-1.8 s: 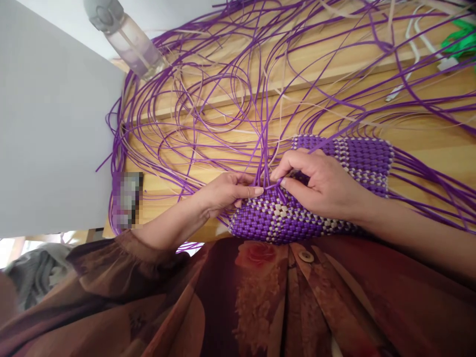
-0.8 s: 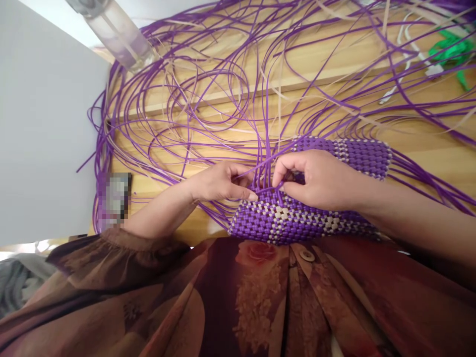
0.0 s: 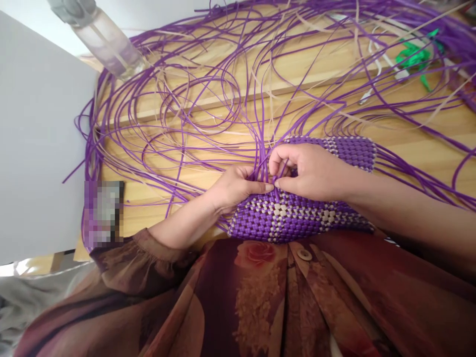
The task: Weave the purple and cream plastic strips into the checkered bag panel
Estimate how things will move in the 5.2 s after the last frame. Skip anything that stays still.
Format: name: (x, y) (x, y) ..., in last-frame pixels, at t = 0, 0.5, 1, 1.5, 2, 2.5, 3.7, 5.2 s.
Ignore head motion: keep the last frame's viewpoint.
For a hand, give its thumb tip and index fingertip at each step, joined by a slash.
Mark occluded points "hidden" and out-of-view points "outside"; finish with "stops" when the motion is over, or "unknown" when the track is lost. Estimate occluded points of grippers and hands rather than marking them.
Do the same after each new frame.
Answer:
purple and cream checkered woven panel: (301, 203) (299, 185) (300, 186) (301, 186) (300, 187) (301, 187) (300, 194) (320, 183)
long purple plastic weaving strip: (278, 178) (278, 194) (280, 200) (284, 201) (280, 199) (284, 203) (305, 126) hidden
left hand: (280, 189)/(274, 182) (279, 191)/(276, 185) (277, 188)/(270, 187) (282, 191)/(274, 188) (279, 187)/(269, 188) (278, 187)/(270, 188) (285, 187)/(272, 186) (279, 157)/(271, 158)
right hand: (281, 182)/(273, 175) (285, 204)/(283, 199) (288, 212)/(289, 211) (287, 208)/(293, 213) (280, 208)/(288, 213) (280, 198)/(287, 206) (268, 106)/(273, 114) (286, 221)/(297, 174)

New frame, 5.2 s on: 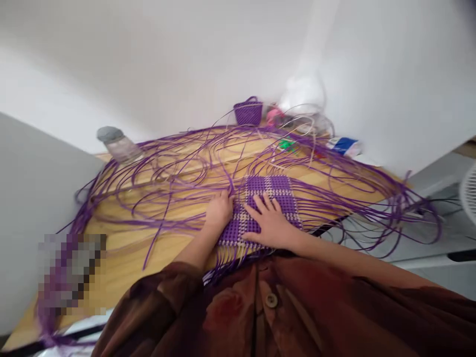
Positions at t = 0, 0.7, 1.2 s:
left hand: (232, 195)/(230, 198) (231, 209)/(226, 206) (237, 205)/(234, 205)

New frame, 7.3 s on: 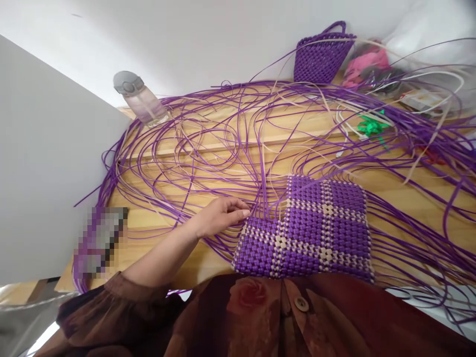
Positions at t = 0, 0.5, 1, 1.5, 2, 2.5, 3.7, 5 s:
purple and cream checkered woven panel: (306, 230) (306, 227) (304, 227) (295, 236) (295, 234) (293, 237) (291, 244) (291, 240)
long purple plastic weaving strip: hidden hidden (361, 191) (284, 210) (281, 207) (283, 180) (266, 217) (269, 214)
left hand: (252, 213)/(249, 215) (263, 216)/(265, 218) (274, 225)/(273, 225) (268, 231)/(270, 225) (270, 231)/(268, 224) (270, 231)/(268, 224) (275, 230)/(273, 221) (274, 229)/(270, 224)

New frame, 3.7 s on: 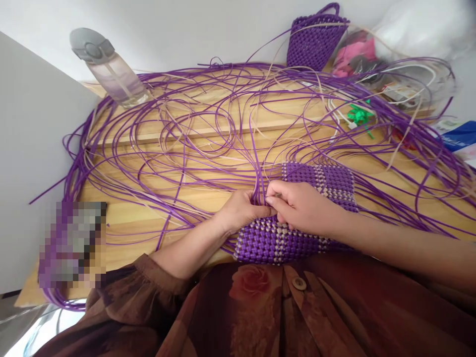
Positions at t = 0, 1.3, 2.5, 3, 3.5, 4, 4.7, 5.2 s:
purple and cream checkered woven panel: (296, 226) (296, 223) (295, 217) (296, 216) (296, 215) (295, 217) stops
long purple plastic weaving strip: (269, 202) (273, 199) (266, 197) (259, 192) (271, 190) (277, 199) (275, 201) (277, 207)
right hand: (269, 199)/(271, 206) (282, 202)/(281, 210) (274, 202)/(271, 202) (258, 200)/(269, 196) (281, 187)/(282, 193) (285, 193)/(288, 203) (280, 199)/(287, 206) (284, 194)/(284, 201)

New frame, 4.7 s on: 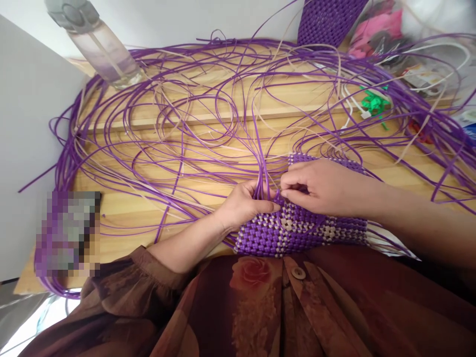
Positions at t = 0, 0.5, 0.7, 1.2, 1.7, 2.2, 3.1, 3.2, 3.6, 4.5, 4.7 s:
long purple plastic weaving strip: (280, 194) (282, 201) (279, 201) (279, 207) (280, 202) (283, 199) (282, 198) (285, 201) (293, 216) (279, 195) (277, 194)
left hand: (284, 208)/(274, 197) (286, 204)/(280, 199) (284, 204)/(278, 197) (284, 199)/(276, 198) (287, 200)/(275, 200) (281, 199)/(272, 203) (287, 200)/(273, 200) (285, 201)/(273, 203) (283, 201)/(274, 202) (287, 198)/(281, 199) (290, 206)/(278, 204)
right hand: (285, 193)/(293, 200) (291, 188)/(290, 195) (286, 192)/(282, 195) (288, 200)/(290, 202) (286, 196)/(293, 202) (287, 200)/(294, 206) (288, 200)/(291, 206) (292, 201)/(292, 206) (305, 233)/(301, 230) (285, 191)/(286, 196) (280, 188)/(282, 193)

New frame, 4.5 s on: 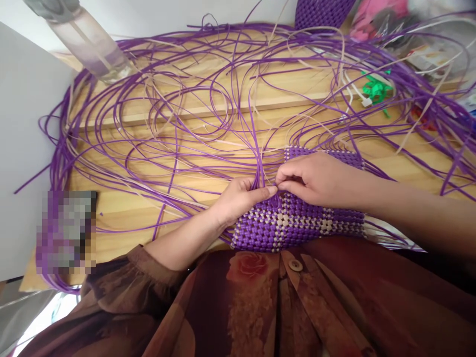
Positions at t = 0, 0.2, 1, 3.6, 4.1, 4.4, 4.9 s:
long purple plastic weaving strip: (276, 188) (274, 188) (295, 194) hidden hidden hidden (282, 174)
left hand: (283, 192)/(278, 193) (286, 200)/(274, 198) (284, 200)/(273, 196) (282, 197)/(267, 196) (280, 198)/(268, 195) (281, 198)/(270, 196) (281, 199)/(278, 184)
right hand: (282, 184)/(283, 190) (277, 182)/(279, 186) (304, 204)/(302, 210) unknown

